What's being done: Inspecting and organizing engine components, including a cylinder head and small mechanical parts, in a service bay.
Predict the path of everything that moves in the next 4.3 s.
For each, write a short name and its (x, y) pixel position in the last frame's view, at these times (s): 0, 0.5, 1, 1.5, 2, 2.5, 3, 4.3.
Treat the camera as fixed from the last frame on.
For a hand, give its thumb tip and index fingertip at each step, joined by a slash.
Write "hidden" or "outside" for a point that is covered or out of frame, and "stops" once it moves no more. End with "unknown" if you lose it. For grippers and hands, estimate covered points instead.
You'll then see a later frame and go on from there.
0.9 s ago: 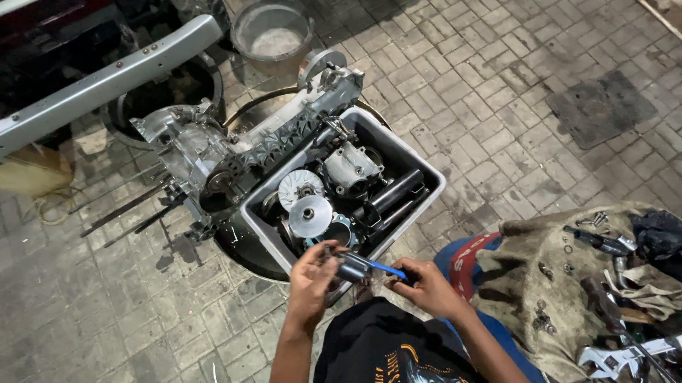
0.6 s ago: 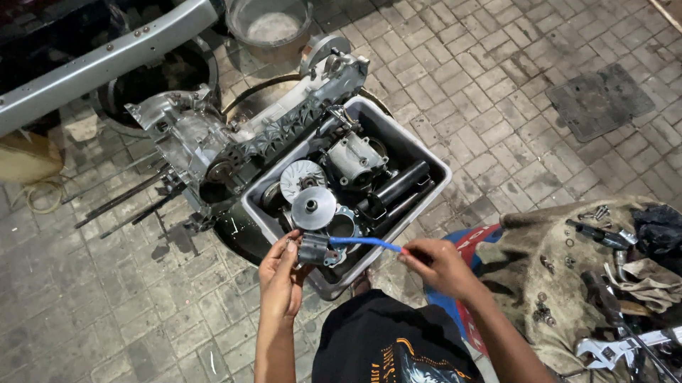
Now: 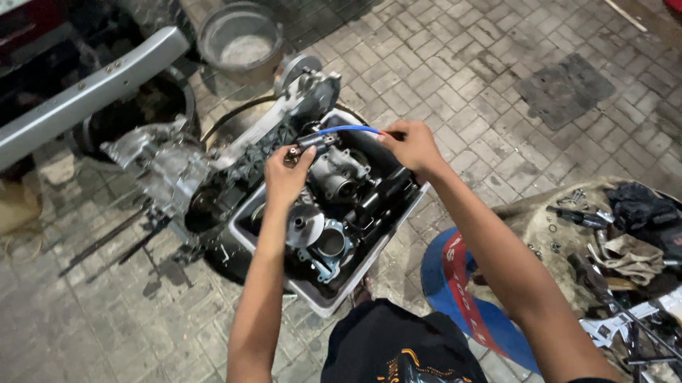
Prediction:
black ignition coil with blue cable and red cap: (330, 131) (326, 131) (326, 122) (325, 117) (327, 116) (316, 131) (328, 129) (408, 141)
silver finned cylinder head: (339, 173) (339, 173) (339, 173) (346, 168) (345, 164) (336, 172) (339, 172) (402, 187)
left hand: (317, 150)/(302, 148) (308, 154)/(294, 153) (300, 152)/(283, 143) (344, 188)/(341, 149) (330, 195)/(332, 161) (325, 203)/(323, 170) (328, 204)/(323, 173) (435, 243)/(435, 245)
right hand: (378, 137)/(382, 132) (389, 154)/(385, 141) (376, 151)/(378, 139) (382, 157)/(384, 139) (383, 160)/(390, 140) (353, 165)/(355, 163) (359, 157)/(354, 162) (568, 339)/(574, 354)

